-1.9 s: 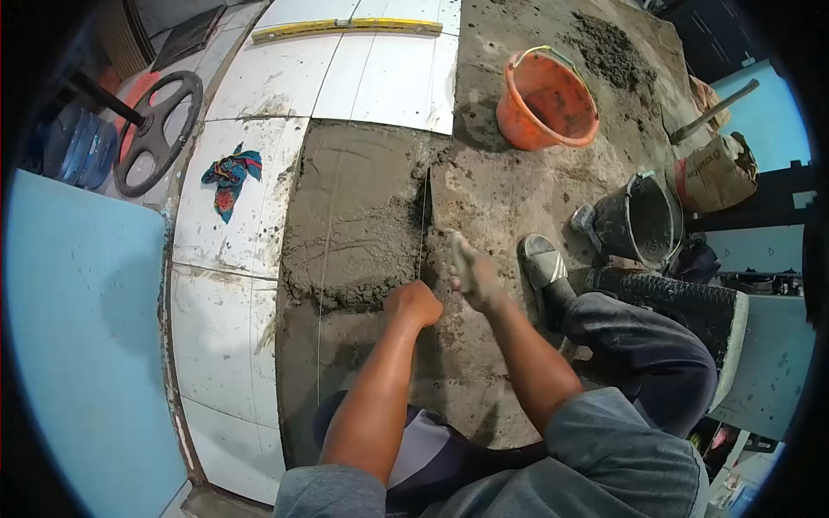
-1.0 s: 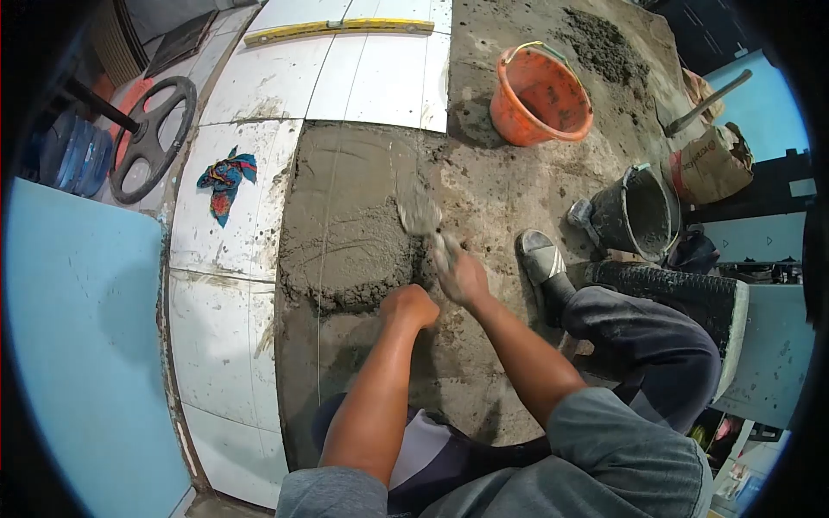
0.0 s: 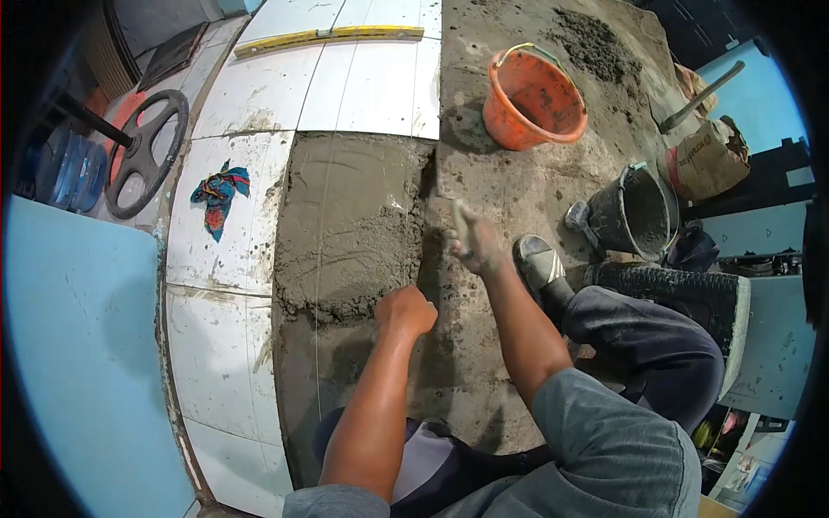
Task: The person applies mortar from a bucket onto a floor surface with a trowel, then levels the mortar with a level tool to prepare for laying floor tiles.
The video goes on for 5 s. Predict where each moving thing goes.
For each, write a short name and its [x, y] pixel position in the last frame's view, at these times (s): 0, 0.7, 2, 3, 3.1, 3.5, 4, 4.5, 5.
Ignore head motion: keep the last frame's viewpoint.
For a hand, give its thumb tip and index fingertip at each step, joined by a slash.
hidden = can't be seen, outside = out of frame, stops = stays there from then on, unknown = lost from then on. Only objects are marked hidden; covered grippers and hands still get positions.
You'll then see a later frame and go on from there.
metal masonry trowel: [442, 192] [430, 203] [478, 242] [416, 276] [420, 281] [415, 214] [430, 186] [406, 239] [401, 234]
thin white guide string: [409, 259] [404, 252] [402, 262] [401, 287] [401, 285] [400, 282] [407, 273] [406, 278] [408, 283]
left hand: [429, 305]/[412, 302] [419, 304]/[411, 304] [409, 309]/[395, 301] [402, 336]/[398, 327] [402, 338]/[398, 332] [403, 334]/[400, 331] [413, 324]/[401, 320] [413, 320]/[402, 332] [409, 324]/[403, 333]
right hand: [466, 206]/[455, 214] [459, 222]/[446, 229] [487, 273]/[487, 271] [423, 326]/[438, 308] [442, 332]/[455, 311] [419, 265]/[432, 253] [437, 225]/[451, 216] [451, 287]/[449, 260] [422, 292]/[427, 272]

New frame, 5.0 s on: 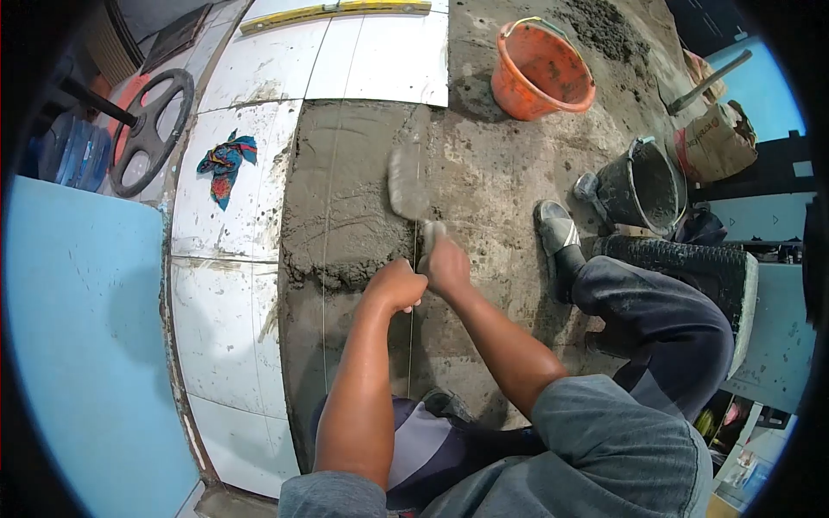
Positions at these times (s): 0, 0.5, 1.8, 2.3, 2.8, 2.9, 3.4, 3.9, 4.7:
metal masonry trowel: [411, 197] [442, 240] [483, 195] [393, 348] [376, 307] [374, 303] [377, 306] [385, 315] [477, 165]
thin white guide string: [417, 246] [421, 240] [426, 243] [403, 319] stops
left hand: [419, 284]/[412, 294] [419, 285]/[413, 294] [430, 310]/[427, 314] [504, 439]/[482, 427] [490, 432]/[468, 419] [497, 435]/[475, 421] [502, 445]/[478, 426] [503, 445]/[478, 427] [524, 431]/[496, 412]
right hand: [431, 255]/[437, 234] [446, 295]/[456, 273] [540, 223]/[539, 194] [440, 347]/[430, 332] [427, 314]/[416, 294] [431, 315]/[420, 297] [427, 315]/[419, 297] [442, 319]/[423, 302] [517, 207]/[510, 195]

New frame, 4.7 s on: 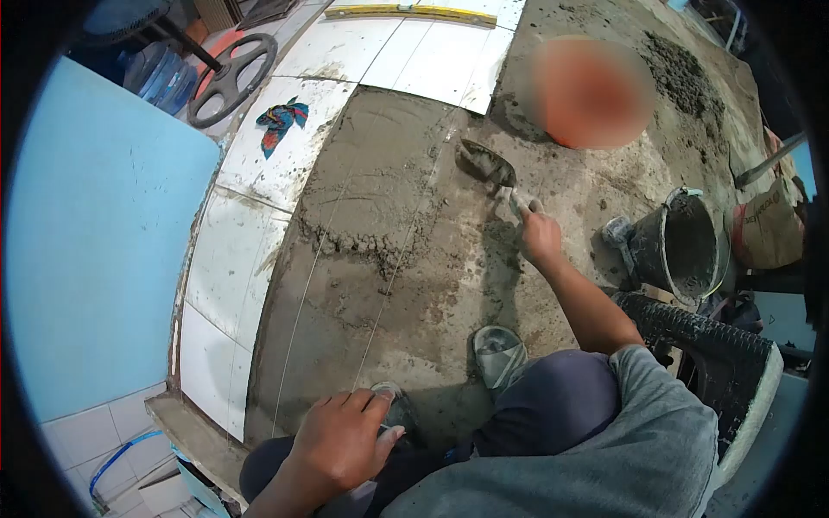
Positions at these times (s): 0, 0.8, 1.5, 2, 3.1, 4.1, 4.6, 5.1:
metal masonry trowel: [492, 172] [509, 196] [488, 236] [420, 215] [401, 257] [376, 262] [358, 291] [320, 288]
thin white guide string: [391, 284] [398, 288] [380, 287] [378, 283] [362, 303] [338, 319] stops
thin white guide string: [315, 262] [315, 262] [315, 262] [315, 262] [315, 262] [314, 300] [293, 298] [291, 304]
left hand: [399, 433]/[383, 399] [386, 352]/[379, 330] [364, 337]/[367, 327] [361, 340]/[365, 327] [354, 343]/[361, 330] [303, 325]/[300, 321] [280, 320]/[282, 317] [278, 324]/[280, 321]
right hand: [524, 224]/[521, 211] [518, 227]/[523, 220] [478, 276]/[484, 271] [427, 261]/[436, 253] [402, 307]/[421, 296] [406, 306]/[407, 282] [386, 320]/[388, 301] [356, 324]/[360, 311]

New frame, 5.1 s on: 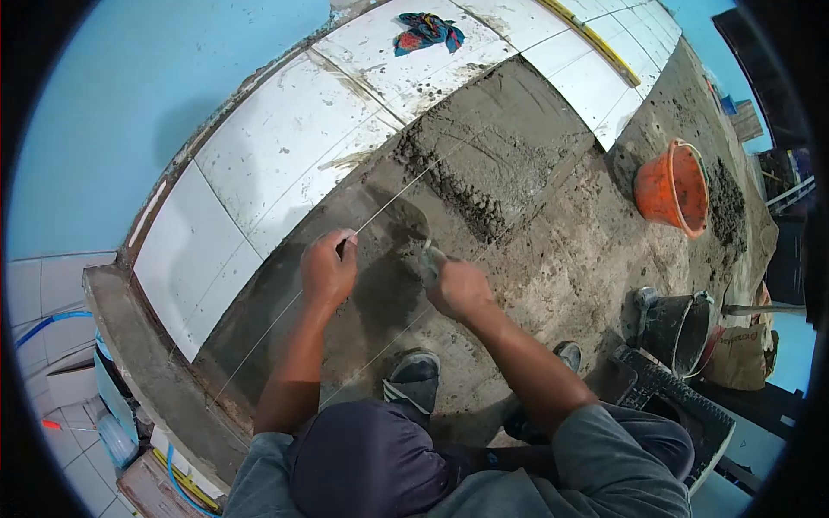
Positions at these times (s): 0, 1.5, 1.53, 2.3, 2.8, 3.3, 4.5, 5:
metal masonry trowel: [409, 221] [499, 197] [508, 194] [494, 167] [496, 170] [553, 166] [577, 104] [508, 101]
thin white guide string: [367, 224] [364, 209] [363, 209] [380, 218] [382, 218] [375, 217] [391, 218] [393, 217]
left hand: [352, 242]/[353, 238] [341, 229]/[341, 225] [340, 229]/[340, 226] [355, 246]/[355, 241] [353, 256]/[353, 250] [340, 263]/[337, 251] [359, 249]/[361, 236] [359, 244]/[363, 235]
right hand: [438, 279]/[443, 267] [534, 233]/[541, 224] [543, 229]/[550, 221] [533, 194]/[541, 193] [528, 202]/[534, 205] [583, 182]/[586, 178] [595, 134]/[594, 134] [516, 135]/[520, 140]

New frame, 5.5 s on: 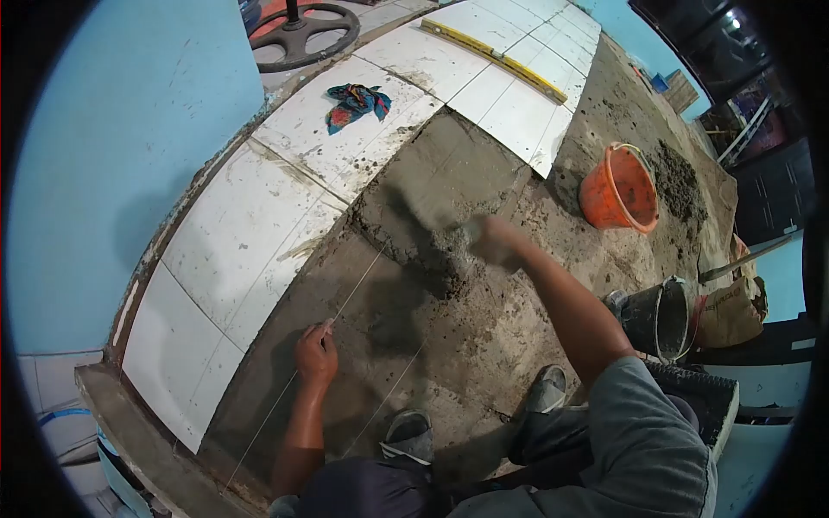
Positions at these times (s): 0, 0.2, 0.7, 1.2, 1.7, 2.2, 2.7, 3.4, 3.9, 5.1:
metal masonry trowel: [443, 219] [495, 192] [470, 233] [438, 279] [473, 245] [467, 290] [568, 272] [577, 263] [606, 264] [727, 208]
thin white guide string: [350, 295] [342, 295] [330, 285] [323, 290] [331, 302] [327, 292] stops
left hand: [327, 333]/[328, 321] [315, 338]/[316, 327] [304, 335]/[303, 326] [300, 338]/[301, 328] [313, 350]/[308, 336] [317, 389]/[310, 371] outside/[445, 488] [451, 417]/[458, 396] [571, 494]/[554, 474] [704, 142]/[690, 144]
right hand: [475, 246]/[473, 231] [509, 229]/[511, 224] [505, 274]/[500, 255] [485, 315]/[481, 301] [497, 282]/[499, 269] [525, 316]/[523, 300] [586, 313]/[584, 299] [586, 301]/[584, 293] [597, 292]/[597, 296] [734, 214]/[729, 227]

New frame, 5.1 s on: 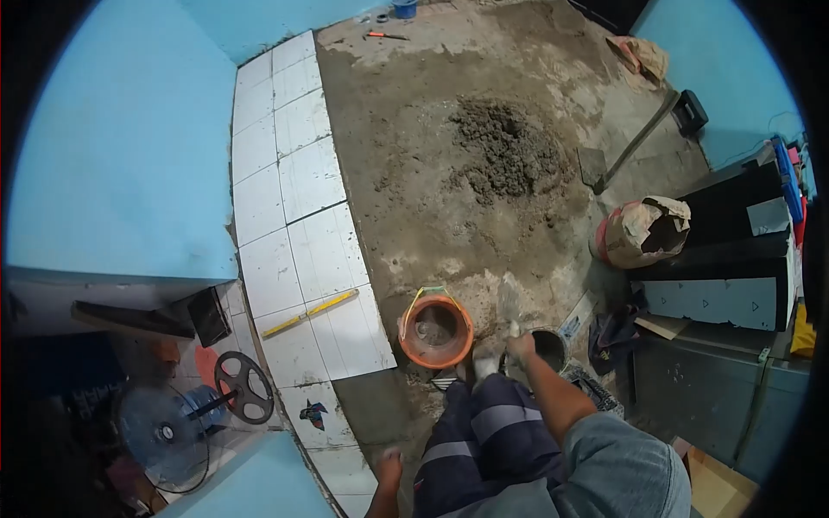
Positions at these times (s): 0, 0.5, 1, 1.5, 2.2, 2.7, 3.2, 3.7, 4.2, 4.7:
metal masonry trowel: [510, 308] [521, 207] [517, 188] [523, 249] [505, 199] [495, 216] [417, 328] [416, 405] [407, 398] [416, 385]
left hand: [399, 455]/[398, 450] [515, 312]/[507, 303] [558, 269]/[548, 268] [556, 269]/[548, 266] [548, 275]/[541, 269] [544, 286]/[533, 280] [471, 415]/[465, 415] [492, 447]/[488, 455] [487, 458]/[488, 463] [484, 457]/[486, 462]
right hand: [508, 338]/[515, 336] [528, 238]/[536, 228] [523, 193]/[526, 197] [523, 265]/[528, 264] [506, 209]/[508, 208] [506, 233]/[509, 230] [440, 329]/[434, 322] [423, 388]/[415, 385] [411, 382]/[407, 380] [423, 374]/[420, 371]

